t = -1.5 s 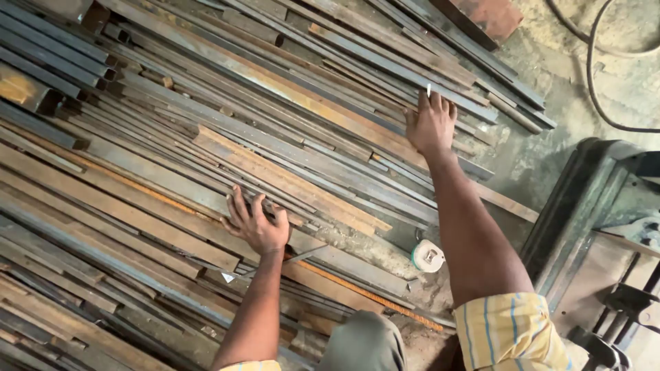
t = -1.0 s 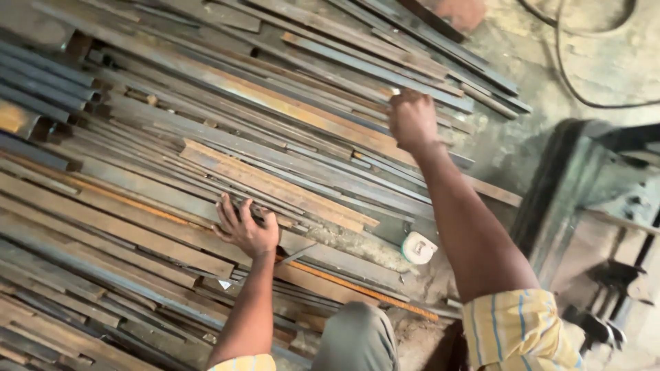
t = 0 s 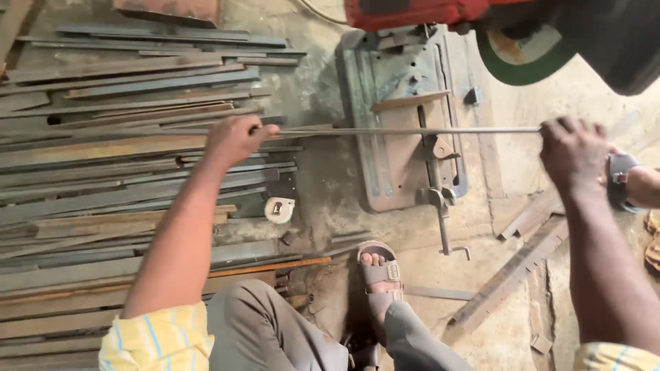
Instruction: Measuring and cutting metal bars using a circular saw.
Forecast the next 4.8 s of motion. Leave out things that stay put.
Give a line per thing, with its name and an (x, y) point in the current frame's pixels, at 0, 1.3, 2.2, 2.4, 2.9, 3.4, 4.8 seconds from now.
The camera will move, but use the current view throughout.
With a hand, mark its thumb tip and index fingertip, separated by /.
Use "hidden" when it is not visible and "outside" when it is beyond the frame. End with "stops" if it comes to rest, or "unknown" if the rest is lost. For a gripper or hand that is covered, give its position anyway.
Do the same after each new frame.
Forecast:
long thin steel rod: (309, 132) (367, 147) stops
white tape measure: (278, 210) (330, 176) (331, 142) (349, 146) (346, 145) (345, 144) (339, 152)
white chalk stick: hidden hidden hidden hidden hidden (434, 148) (428, 161)
left hand: (277, 130)/(258, 133) (339, 179)/(334, 168) (337, 143)/(330, 142) (353, 146)/(345, 146) (355, 144)/(347, 144) (356, 143)/(345, 142) (349, 153)/(336, 150)
right hand: (550, 134)/(548, 138) (415, 173)/(398, 160) (550, 128)/(547, 138) (534, 124)/(531, 131) (527, 131)/(523, 135) (439, 152)/(436, 146) (420, 153)/(420, 143)

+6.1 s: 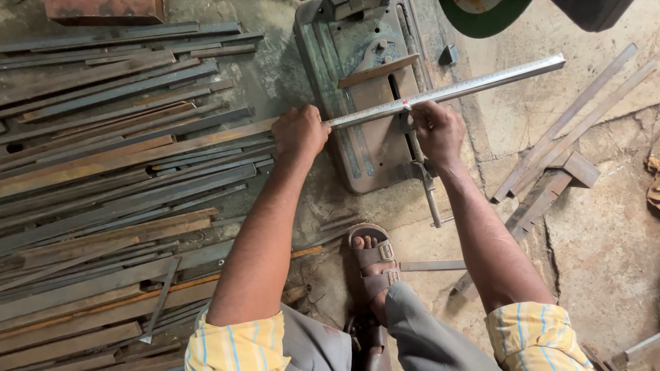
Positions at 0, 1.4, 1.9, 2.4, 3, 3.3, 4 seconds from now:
long thin steel rod: (340, 125) (340, 125) (340, 125) (340, 125) (340, 125) (340, 125) (251, 146)
white tape measure: (315, 128) (204, 165) (220, 164) (218, 166) (259, 158) (289, 176) (254, 208)
white chalk stick: (411, 120) (293, 152) (291, 150) (293, 149) (375, 155) (373, 144) (373, 144)
left hand: (329, 129)/(314, 122) (225, 160)/(214, 154) (240, 159)/(230, 154) (238, 161)/(227, 157) (291, 156)/(270, 140) (321, 154)/(297, 140) (240, 153)/(219, 158)
right hand: (416, 107)/(412, 107) (308, 150)/(306, 142) (310, 148)/(306, 144) (313, 145)/(309, 144) (382, 163)/(382, 141) (418, 184)/(415, 168) (516, 71)/(510, 73)

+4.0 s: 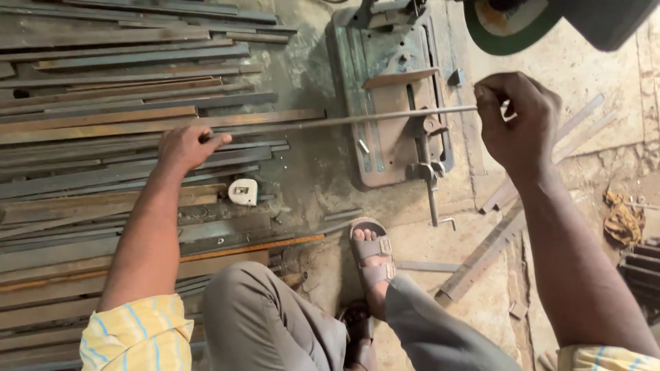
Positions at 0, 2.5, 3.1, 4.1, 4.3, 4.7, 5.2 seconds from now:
long thin steel rod: (247, 131) (265, 142) (269, 145) (279, 134) (272, 131) stops
red chop saw head: (536, 16) (536, 16) (536, 16) (536, 16) (509, 62) (487, 100) (480, 108)
left hand: (231, 142)/(208, 145) (260, 148)/(234, 157) (253, 150)/(225, 162) (258, 140)/(232, 142) stops
right hand: (487, 90)/(482, 90) (502, 12)/(488, 5) (404, 91)/(432, 68) unknown

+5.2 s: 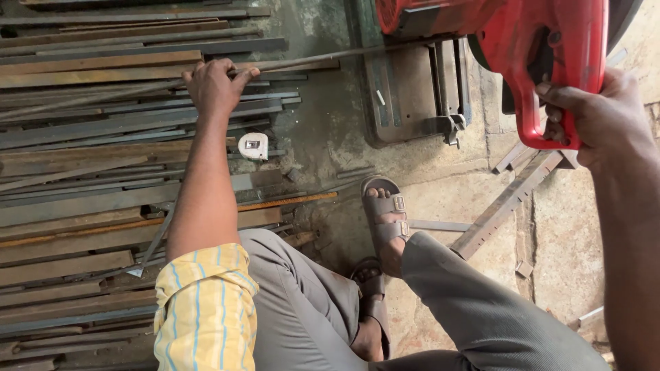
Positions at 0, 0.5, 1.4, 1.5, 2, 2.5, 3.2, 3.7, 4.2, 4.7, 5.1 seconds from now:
long thin steel rod: (278, 65) (278, 64) (280, 63) (282, 63) (283, 64) (280, 62) (282, 68) (294, 75) (288, 68) (299, 48) (299, 48)
red chop saw head: (524, 41) (516, 40) (520, 46) (519, 47) (519, 52) (517, 54) (531, 42) (537, 26) (544, 11) (533, 29) (529, 35)
left hand: (260, 73)/(235, 76) (257, 69)/(235, 74) (262, 67)/(239, 74) (261, 67)/(239, 75) (263, 68)/(238, 75) (262, 68)/(236, 76) (261, 78)/(242, 77) (337, 77)/(333, 65) (323, 61)/(313, 58) (335, 40)/(327, 42) (337, 39)/(328, 42)
right hand: (541, 88)/(546, 82) (532, 90)/(537, 84) (537, 107)/(541, 101) (537, 111)/(539, 102) (534, 117)/(539, 106) (532, 120)/(535, 113) (558, 124)/(560, 106) unknown

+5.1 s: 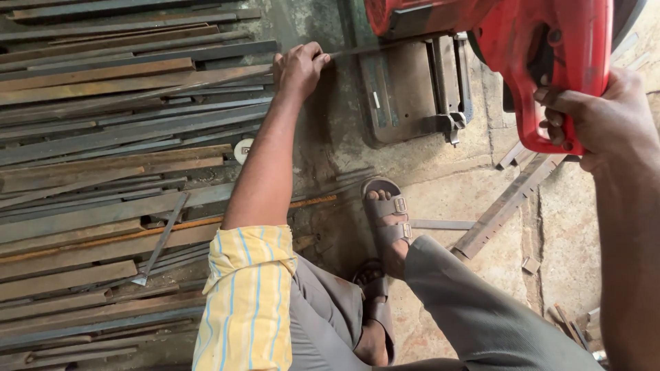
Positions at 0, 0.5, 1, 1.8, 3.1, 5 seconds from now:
long thin steel rod: (289, 65) (288, 62) (288, 65) (289, 60) (298, 53) (101, 269)
left hand: (327, 54)/(319, 57) (327, 54)/(319, 57) (328, 55)/(320, 58) (327, 54)/(319, 58) (330, 49)/(321, 54) outside
right hand: (541, 92)/(547, 87) (538, 93)/(544, 86) (534, 97)/(540, 89) (531, 109)/(538, 104) (523, 124)/(532, 117) unknown

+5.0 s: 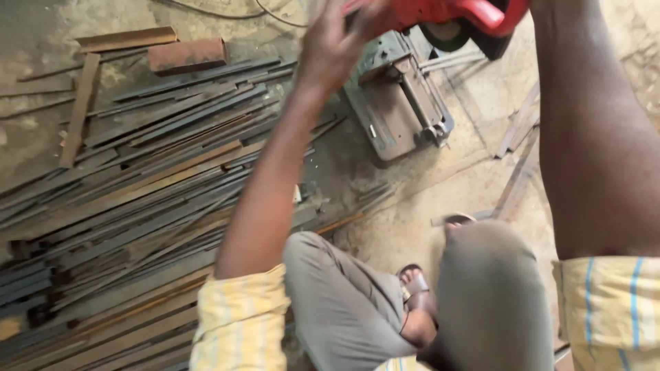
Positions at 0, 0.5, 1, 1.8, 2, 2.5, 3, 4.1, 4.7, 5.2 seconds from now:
short steel rod piece: (452, 58) (452, 58) (424, 43) (433, 19) (437, 13) (429, 32) (418, 78) (445, 82) (424, 73) (459, 2)
left hand: (374, 11)/outside outside outside outside outside outside outside outside outside outside

